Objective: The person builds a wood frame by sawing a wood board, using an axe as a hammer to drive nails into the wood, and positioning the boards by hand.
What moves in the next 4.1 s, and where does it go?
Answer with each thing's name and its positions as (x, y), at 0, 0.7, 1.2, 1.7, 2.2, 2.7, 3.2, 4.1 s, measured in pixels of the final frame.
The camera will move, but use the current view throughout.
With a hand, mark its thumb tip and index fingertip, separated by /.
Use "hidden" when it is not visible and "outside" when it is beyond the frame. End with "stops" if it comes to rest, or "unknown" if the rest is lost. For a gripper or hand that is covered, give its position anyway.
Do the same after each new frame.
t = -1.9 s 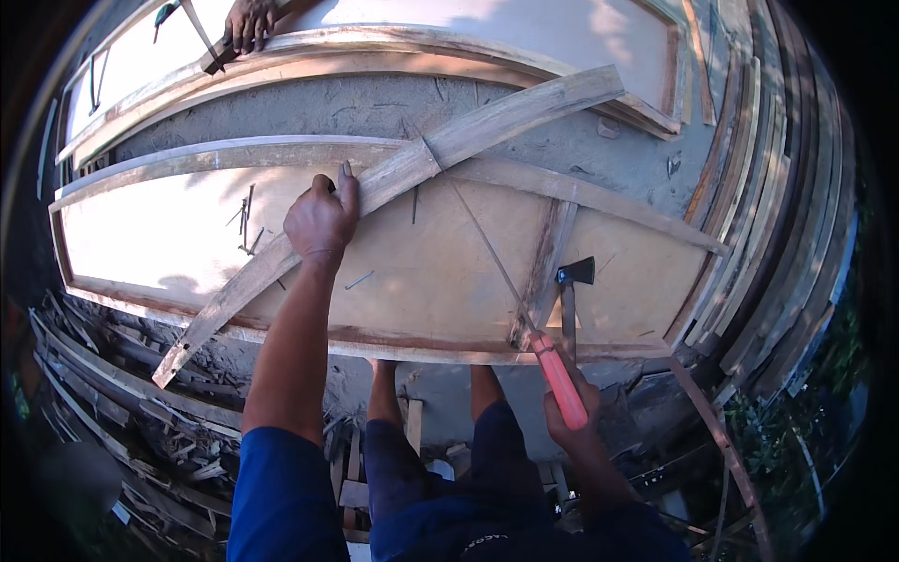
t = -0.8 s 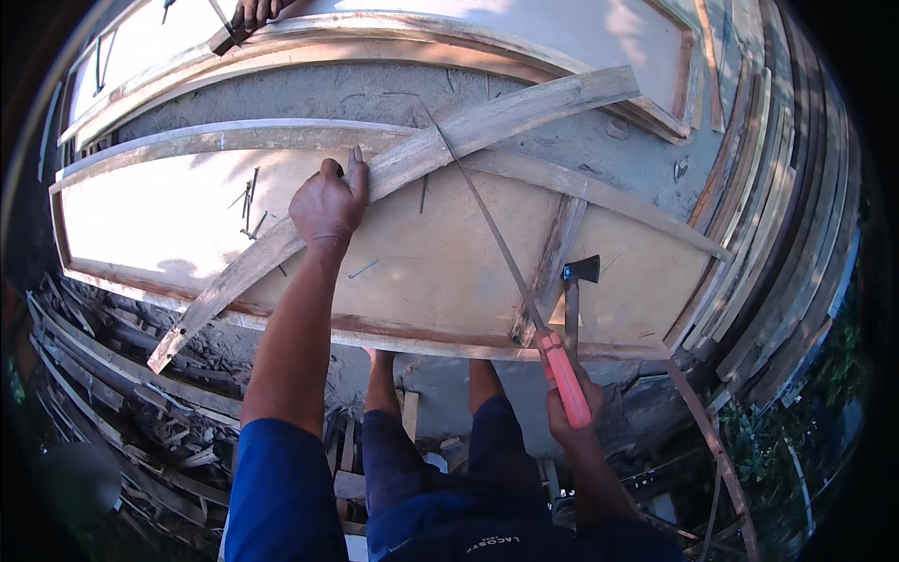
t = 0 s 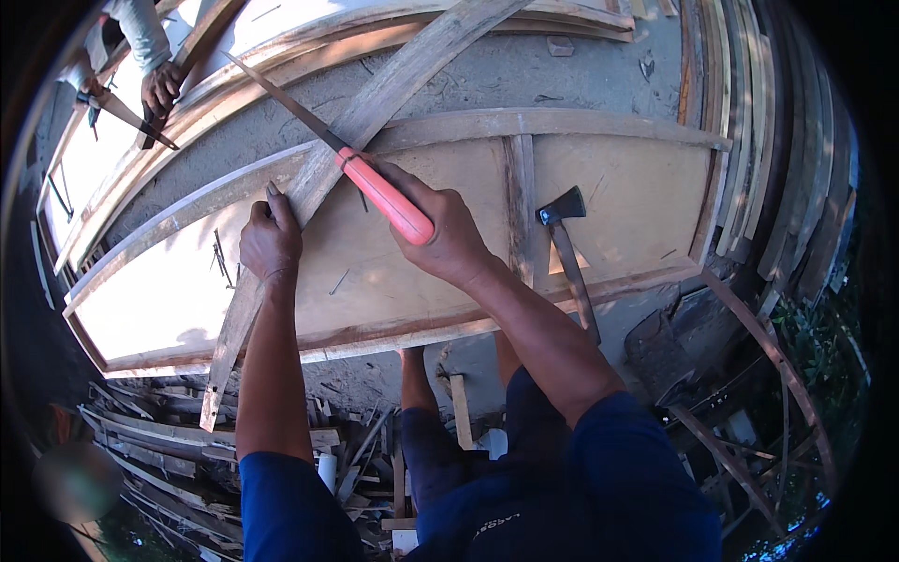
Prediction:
hand saw with red handle: (341, 149) (437, 239) (429, 230) (416, 216) (365, 171) (362, 160) (381, 162) (589, 198)
long weathered wood board: (320, 171) (306, 173) (305, 173) (309, 169) (312, 169) (314, 174) (252, 281) (251, 283)
right hand: (410, 228)/(395, 175) (488, 304)/(483, 252) (486, 294)/(481, 249) (471, 284)/(464, 232) (427, 241)/(415, 189) (424, 231)/(409, 185) (435, 220)/(418, 173) (493, 165)/(495, 126)

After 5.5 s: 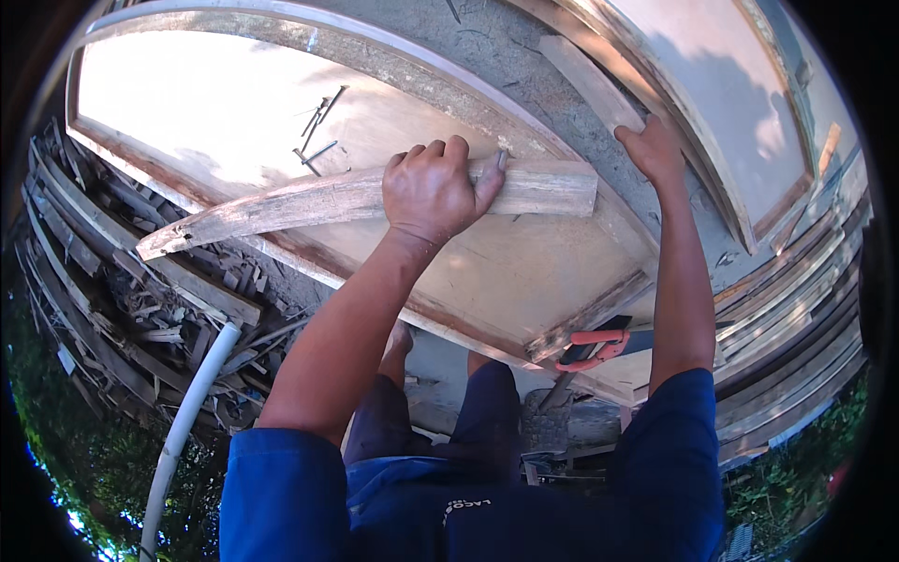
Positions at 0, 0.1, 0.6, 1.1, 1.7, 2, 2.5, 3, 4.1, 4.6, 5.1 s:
hand saw with red handle: (615, 341) (615, 341) (615, 341) (615, 341) (653, 356) (658, 446) (334, 416) (101, 287) (80, 281) (76, 231) (83, 228)
long weathered wood board: (360, 195) (360, 194) (342, 194) (300, 205) (280, 202) (253, 237) (170, 252) (138, 204) (112, 203) (142, 167) (144, 170)
short wood piece: (593, 84) (614, 102) (584, 324) (509, 280) stops
left hand: (493, 166)/(456, 170) (494, 157)/(456, 163) (499, 147)/(456, 154) (440, 222)/(426, 151) (273, 224)/(257, 191) (254, 264)/(238, 231) (173, 286)/(153, 267) (146, 245)/(136, 238) (127, 249)/(125, 250) (144, 226)/(137, 219) (144, 213)/(135, 204)
right hand: (620, 133)/(645, 128) (647, 163)/(674, 155) (535, 380)/(563, 367) (556, 331)/(595, 347) (614, 351)/(626, 350) (619, 449)/(610, 447) (363, 462)/(376, 459) (143, 361)/(150, 354) (100, 339)/(100, 322) (95, 295)/(99, 289) (99, 289)/(104, 281)

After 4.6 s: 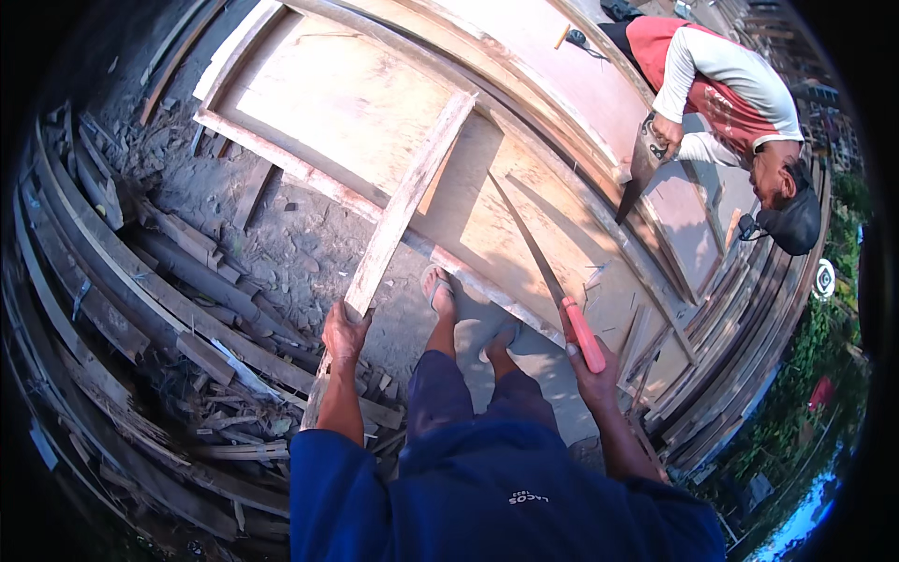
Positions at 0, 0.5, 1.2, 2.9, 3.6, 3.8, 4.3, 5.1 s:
hand saw with red handle: (558, 292) (544, 293) (426, 235) (500, 299) (530, 197) (530, 169) (492, 96) (477, 92)
long weathered wood board: (382, 247) (373, 251) (358, 254) (363, 237) (367, 122) (381, 97) (405, 89) (402, 96)
left hand: (371, 313)/(344, 304) (362, 299)/(336, 284) (354, 290)/(329, 271) (350, 288)/(323, 269) (371, 145)/(349, 122) (385, 114)/(366, 91) (397, 72)/(374, 96) (391, 77)/(371, 100)
right hand: (570, 348)/(574, 342) (558, 346)/(562, 339) (450, 274)/(464, 276) (538, 348)/(534, 329) (543, 248)/(547, 246) (549, 223)/(559, 199) (519, 146)/(518, 125) (503, 135)/(498, 116)

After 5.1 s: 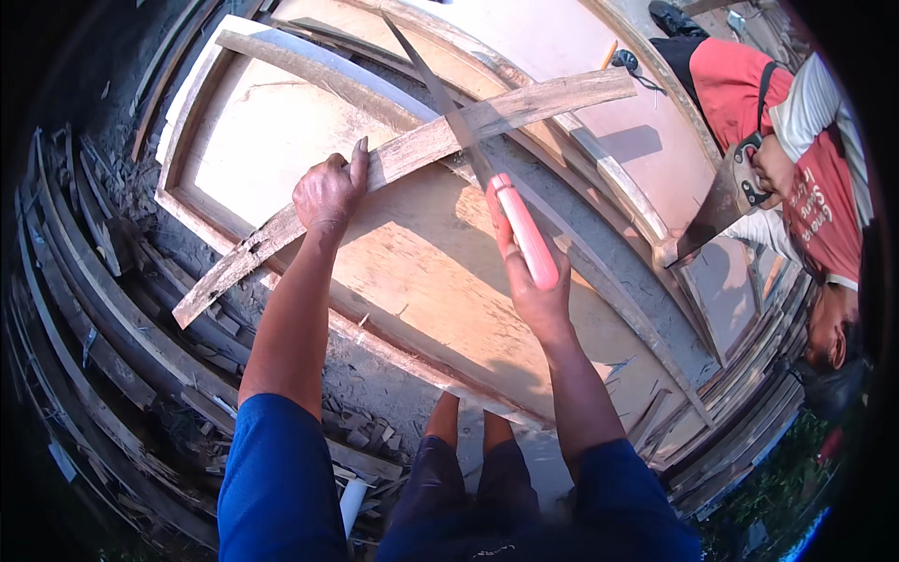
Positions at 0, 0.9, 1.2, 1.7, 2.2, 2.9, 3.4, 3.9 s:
hand saw with red handle: (483, 169) (474, 107) (528, 269) (535, 275) (538, 287) (470, 100) (471, 106) (478, 112)
long weathered wood board: (384, 163) (402, 151) (389, 162) (390, 163) (388, 163) (402, 155) stops
left hand: (363, 141)/(344, 167) (379, 135)/(355, 163) (370, 144)/(346, 174) (368, 145)/(344, 175) (370, 143)/(346, 174) (383, 136)/(359, 166) stops
right hand: (514, 247)/(511, 215) (506, 200)/(503, 155) (544, 342)/(547, 300) (553, 346)/(557, 304) (552, 358)/(558, 315) (503, 177)/(499, 157) (502, 177)/(504, 163) (509, 192)/(511, 182)

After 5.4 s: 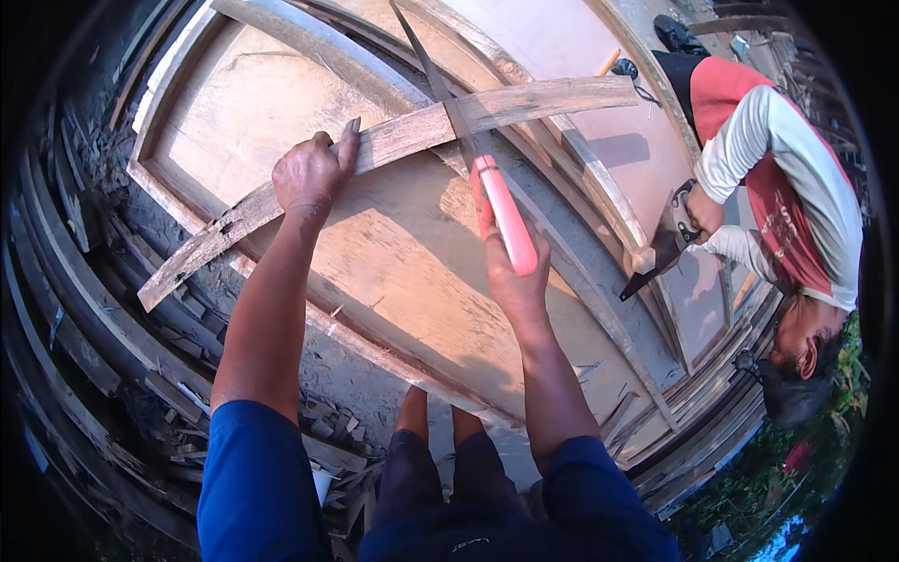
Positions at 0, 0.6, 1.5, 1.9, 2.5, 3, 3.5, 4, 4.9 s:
hand saw with red handle: (471, 149) (461, 115) (487, 230) (500, 292) (506, 274) (501, 291) (489, 298) (481, 294) (434, 186)
long weathered wood board: (374, 145) (379, 145) (371, 145) (365, 148) (369, 147) (373, 144) (380, 141) (381, 131) (381, 122)
left hand: (354, 126)/(327, 153) (357, 127)/(331, 153) (345, 135)/(319, 164) (338, 134)/(313, 162) (346, 132)/(318, 158) (340, 138)/(314, 165) (334, 128)/(307, 160) (332, 124)/(305, 158) (328, 122)/(304, 154)
right hand: (496, 238)/(493, 213) (485, 207)/(486, 189) (509, 309)/(517, 262) (526, 368)/(533, 322) (526, 343)/(531, 300) (519, 347)/(525, 303) (510, 349)/(522, 305) (503, 349)/(522, 310) (468, 268)/(485, 224)

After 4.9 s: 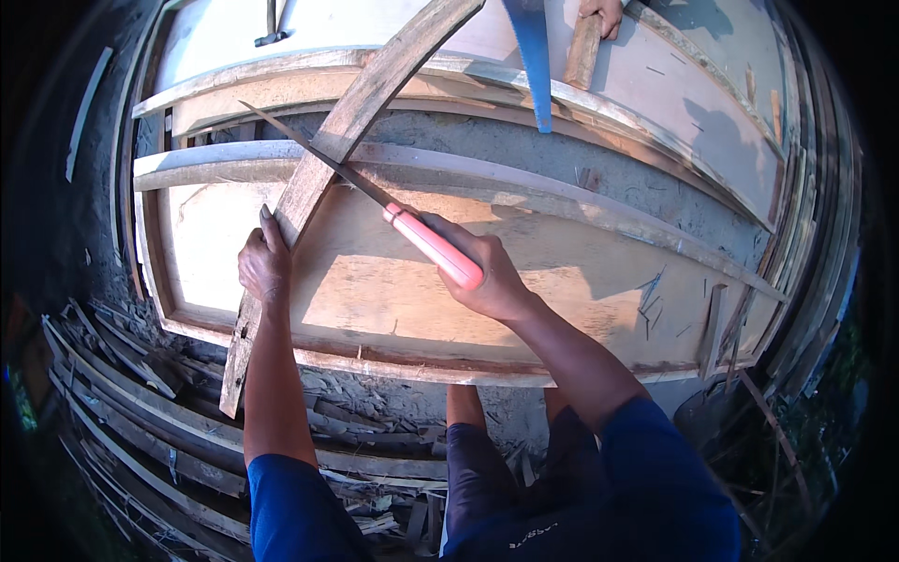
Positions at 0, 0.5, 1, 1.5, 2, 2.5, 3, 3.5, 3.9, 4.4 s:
hand saw with red handle: (382, 200) (368, 181) (549, 319) (545, 285) stops
long weathered wood board: (312, 174) (313, 183) (300, 212) (284, 251) (276, 276) (269, 303) (265, 308) (286, 456) (345, 469) (345, 497)
short wood piece: hidden hidden (399, 87) (399, 87) (414, 73) (448, 79) (574, 266) (480, 390) (450, 392) (456, 422)
left hand: (264, 207)/(273, 236) (273, 205)/(278, 235) (276, 203)/(281, 233) (287, 207)/(282, 233) (300, 207)/(293, 241) (296, 199)/(299, 230) (281, 240)/(278, 249) (287, 457)/(283, 458) (341, 503)/(355, 497) (369, 450)/(384, 429)
right hand: (439, 260)/(424, 213) (434, 239)/(411, 197) (605, 408)/(598, 374) (491, 221)/(501, 195) (395, 77)/(408, 77) (434, 85)/(443, 72) (571, 319)/(578, 259) (500, 422)/(503, 369) (483, 429)/(484, 387) (454, 457)/(468, 415)

